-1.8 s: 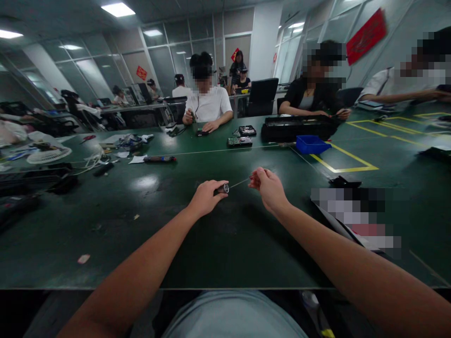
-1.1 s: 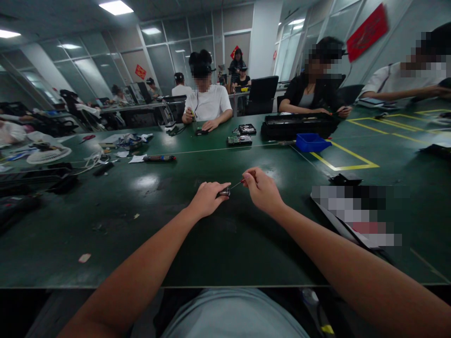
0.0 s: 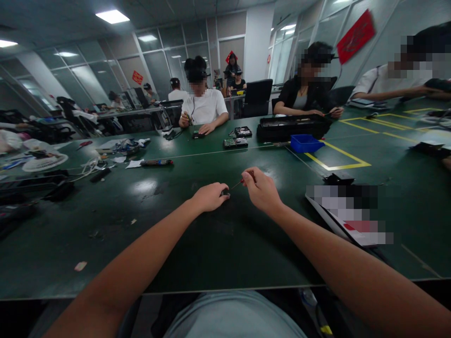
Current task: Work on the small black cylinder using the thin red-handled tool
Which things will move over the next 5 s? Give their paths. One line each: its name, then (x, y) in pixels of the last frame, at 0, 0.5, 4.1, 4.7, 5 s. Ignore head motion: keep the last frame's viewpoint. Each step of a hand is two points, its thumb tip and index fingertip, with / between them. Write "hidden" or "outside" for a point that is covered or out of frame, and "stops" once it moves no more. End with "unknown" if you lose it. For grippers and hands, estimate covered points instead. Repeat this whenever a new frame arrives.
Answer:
small black cylinder with silver rim: (225, 192) (205, 178) hidden (189, 176) (225, 197)
left hand: (229, 197)/(229, 191) (210, 181)/(211, 180) unknown

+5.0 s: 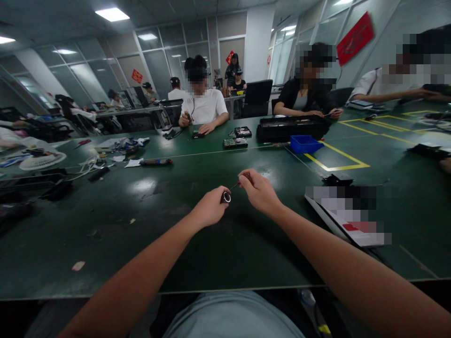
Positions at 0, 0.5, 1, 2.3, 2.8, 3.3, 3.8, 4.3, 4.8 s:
small black cylinder with silver rim: (225, 197) (217, 190) stops
left hand: (226, 203)/(231, 195) (220, 196)/(222, 185) (220, 195)/(223, 184) (220, 195)/(222, 183) (220, 195)/(222, 183) (220, 195)/(222, 183) (219, 194)/(221, 182) (221, 194)/(225, 181) (222, 197)/(225, 185)
right hand: (241, 176)/(239, 179) (243, 174)/(240, 177) (243, 175)/(239, 177) (237, 177)/(244, 185) (238, 178)/(238, 179) (240, 175)/(237, 181) (242, 175)/(238, 174) (248, 169)/(244, 176) (247, 171)/(244, 177)

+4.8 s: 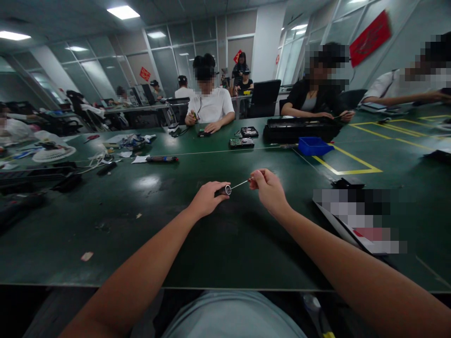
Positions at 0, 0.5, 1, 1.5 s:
small black cylinder with silver rim: (224, 191) (225, 195) (218, 182) (227, 190)
left hand: (227, 196)/(231, 184) (227, 201)/(232, 190) (223, 187)/(223, 177) (237, 193)/(234, 193)
right hand: (255, 170)/(251, 177) (248, 177)/(245, 180) (251, 174)/(248, 178) (255, 171)/(252, 174)

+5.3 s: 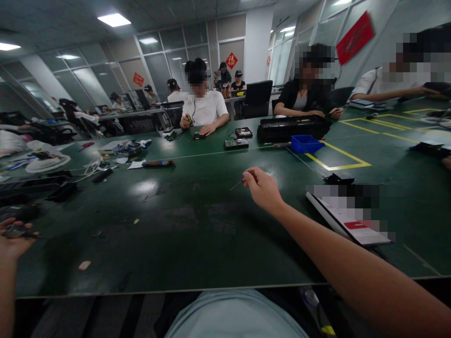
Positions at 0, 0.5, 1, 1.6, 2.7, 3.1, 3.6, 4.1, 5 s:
small black cylinder with silver rim: hidden hidden (99, 189) (216, 190) stops
right hand: (245, 173)/(243, 177) (245, 173)/(242, 178) (245, 174)/(242, 178) (241, 177)/(240, 178) (237, 180)/(241, 185) (237, 185)/(236, 184) (239, 182)/(235, 181) (240, 180)/(235, 179) (248, 169)/(245, 178)

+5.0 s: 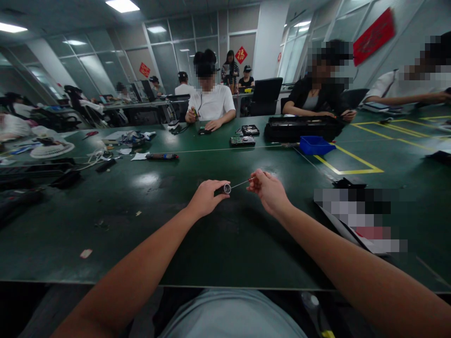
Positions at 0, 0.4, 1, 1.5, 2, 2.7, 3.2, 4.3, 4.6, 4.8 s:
right hand: (256, 167)/(252, 176) (251, 171)/(248, 177) (247, 179)/(244, 179) (250, 177)/(243, 178) (254, 168)/(251, 176) (249, 173)/(246, 178) (250, 172)/(247, 176) (249, 175)/(243, 180) stops

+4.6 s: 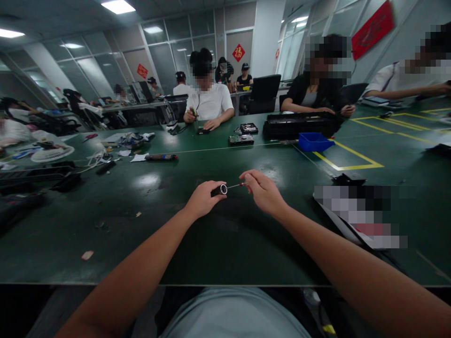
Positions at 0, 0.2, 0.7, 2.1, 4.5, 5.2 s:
small black cylinder with silver rim: (220, 190) (219, 189) (220, 188) (229, 189) hidden hidden
thin red-handled tool: (241, 183) (241, 179) (245, 180) (252, 168) (249, 172) (249, 171)
left hand: (225, 195)/(227, 184) (225, 195)/(226, 182) (224, 193)/(228, 182) (236, 193)/(233, 191) unknown
right hand: (247, 176)/(240, 178) (246, 174)/(243, 176) (254, 164)/(252, 173) (262, 164)/(259, 164) (257, 165)/(255, 168) (258, 166)/(254, 168)

